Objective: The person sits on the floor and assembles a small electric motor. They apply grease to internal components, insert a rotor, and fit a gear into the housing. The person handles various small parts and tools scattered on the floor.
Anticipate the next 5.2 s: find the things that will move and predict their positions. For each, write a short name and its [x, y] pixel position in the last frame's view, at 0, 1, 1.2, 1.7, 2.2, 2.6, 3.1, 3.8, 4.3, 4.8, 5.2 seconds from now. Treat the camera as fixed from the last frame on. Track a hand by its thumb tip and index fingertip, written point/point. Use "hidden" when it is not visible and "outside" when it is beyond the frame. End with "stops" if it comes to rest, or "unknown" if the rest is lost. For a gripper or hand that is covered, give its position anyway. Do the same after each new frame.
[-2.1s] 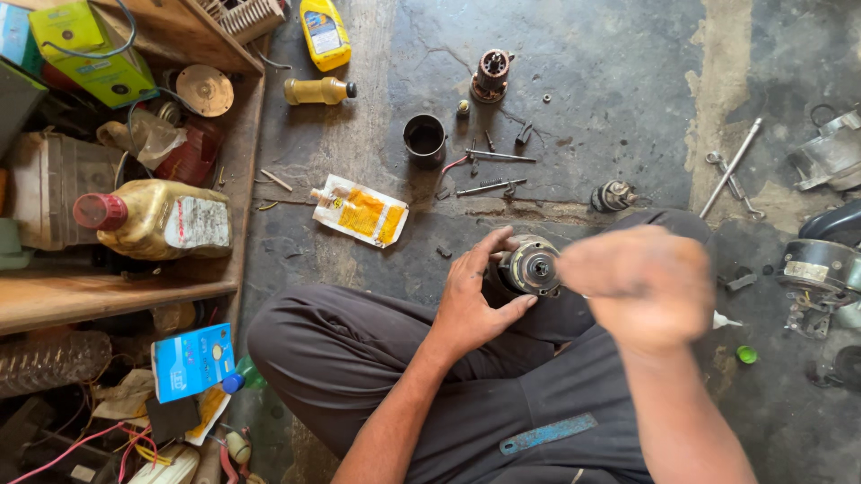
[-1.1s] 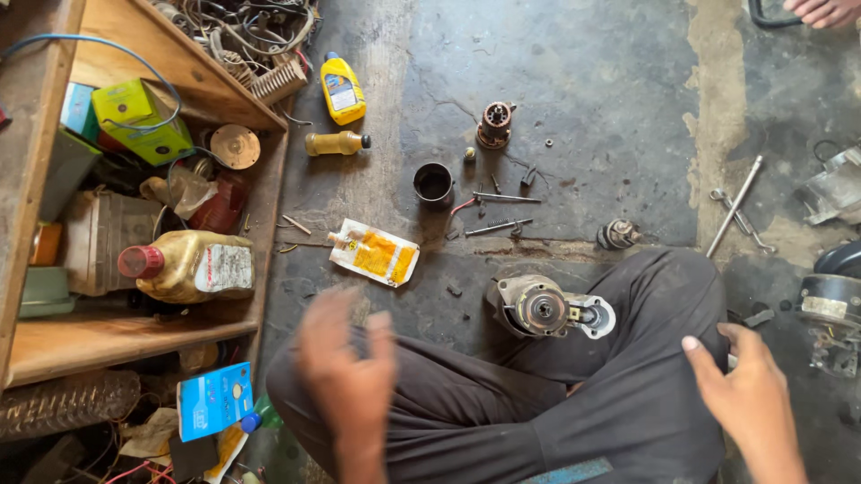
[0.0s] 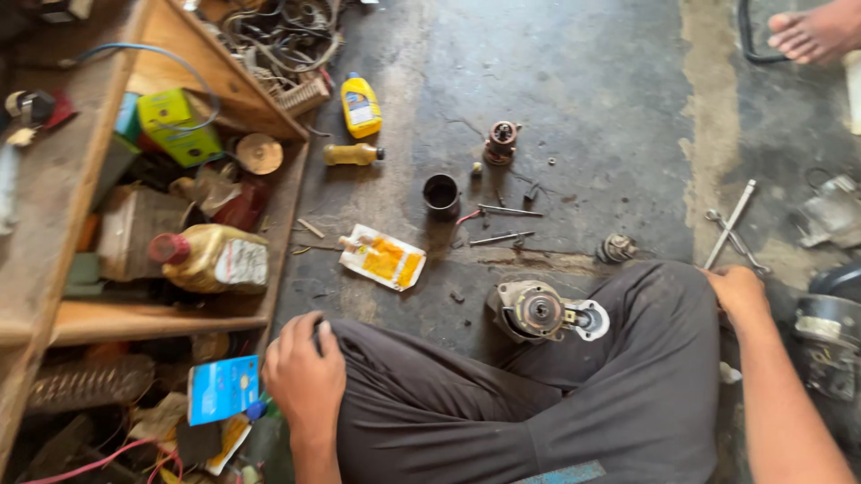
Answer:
black cylindrical motor casing: [441, 196] [427, 176] [436, 182] [570, 361] [567, 391] [549, 403] [552, 375] [557, 387] [560, 389] [565, 397] [566, 401]
T-handle socket wrench: [729, 226] [596, 314] [536, 311] [603, 337] [581, 388] [566, 401] [572, 394] [579, 384] [584, 385] [585, 393] [584, 392]
copper-wound rotor with end cap: [500, 142] [500, 142] [500, 142] [500, 142] [500, 142] [500, 142] [496, 145] [634, 253] [685, 317] [682, 318] [675, 319]
left hand: [324, 324]/[316, 315] [416, 158]/[424, 155] [404, 169]/[433, 159] [579, 397]/[587, 324] [575, 442]/[592, 383] [550, 444]/[577, 394] [548, 396]/[578, 385] [560, 431]/[585, 383] [570, 429]/[589, 378] [575, 442]/[593, 385] [580, 448]/[591, 390]
right hand: [692, 266]/[707, 276] [634, 383]/[627, 344] [585, 383]/[585, 341] [577, 433]/[591, 414] [657, 230]/[650, 224] [521, 146]/[541, 147] [499, 122]/[510, 135] [654, 302]/[715, 221] [668, 361]/[778, 324] [665, 363]/[777, 311] [672, 368]/[749, 288]

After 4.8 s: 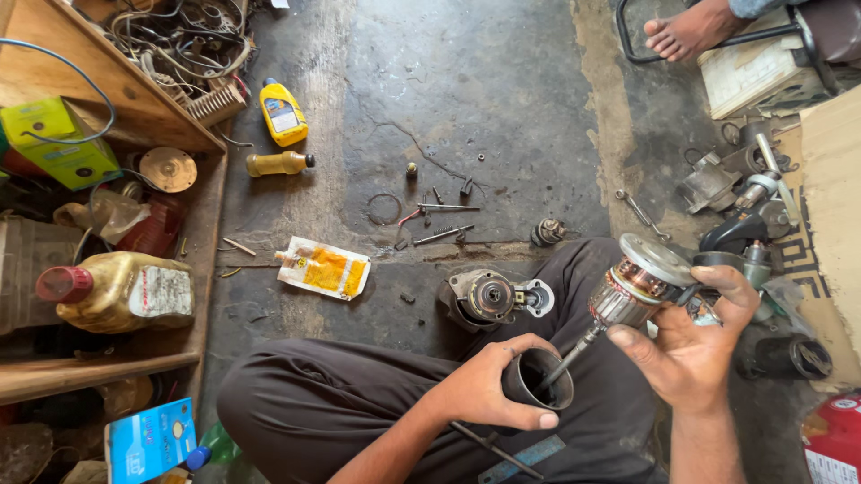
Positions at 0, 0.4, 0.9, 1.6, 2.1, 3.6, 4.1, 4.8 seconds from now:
black cylindrical motor casing: [537, 382] [538, 385] [550, 407] [549, 398] [578, 367] [594, 375] [605, 371] [631, 361]
T-handle socket wrench: [554, 374] [554, 373] [566, 386] [572, 390] [501, 469] hidden hidden hidden
copper-wound rotor with end cap: [635, 286] [629, 287] [652, 311] [653, 328] [626, 348] [650, 348] [661, 347] [681, 348]
left hand: [550, 424]/[557, 367] [556, 429]/[556, 372] [564, 451]/[565, 391] [583, 437]/[569, 383] [622, 405]/[591, 316] [644, 400]/[606, 321] [657, 392]/[601, 335] [686, 381]/[619, 300]
right hand: [620, 334]/[704, 272] [628, 336]/[681, 255] [714, 307]/[684, 267] [619, 265]/[610, 297] [594, 293]/[599, 327] [588, 289]/[602, 314] [585, 294]/[615, 313] [584, 293]/[586, 293]

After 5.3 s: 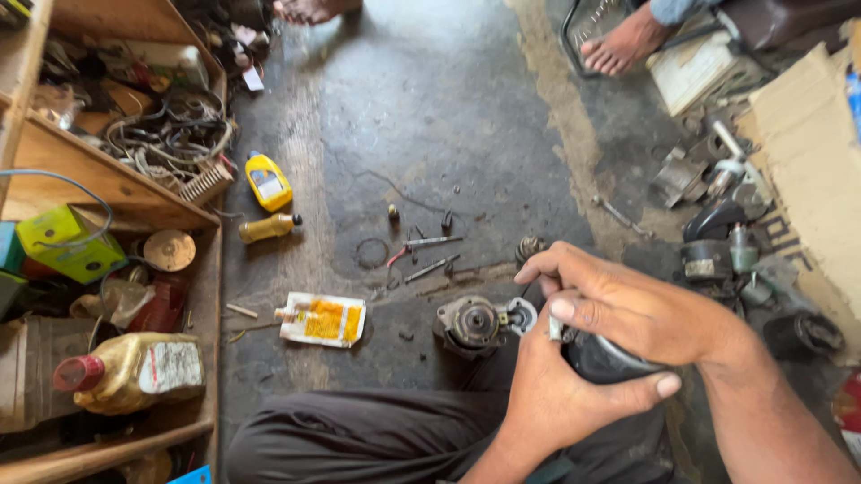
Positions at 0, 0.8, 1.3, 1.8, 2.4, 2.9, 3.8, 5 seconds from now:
black cylindrical motor casing: [605, 359] [563, 343] [534, 329] [434, 282] [414, 272] [463, 268] [530, 326] [376, 326]
T-handle socket wrench: hidden hidden hidden hidden [545, 217] [532, 195] stops
copper-wound rotor with end cap: [622, 350] [569, 299] [535, 299] hidden hidden hidden hidden hidden
left hand: [666, 387]/[607, 305] [579, 350]/[556, 283] [541, 349]/[514, 278] [381, 257]/[409, 198] [376, 254]/[421, 240] [447, 254]/[448, 238] [503, 296]/[525, 290] [389, 305]/[368, 293]
right hand: [559, 303]/[531, 281] [567, 391]/[600, 303] [577, 361]/[569, 329] [557, 346]/[547, 340] [545, 190]/[537, 199] [531, 294]/[506, 209] [549, 371]/[546, 274] [544, 332]/[553, 295]

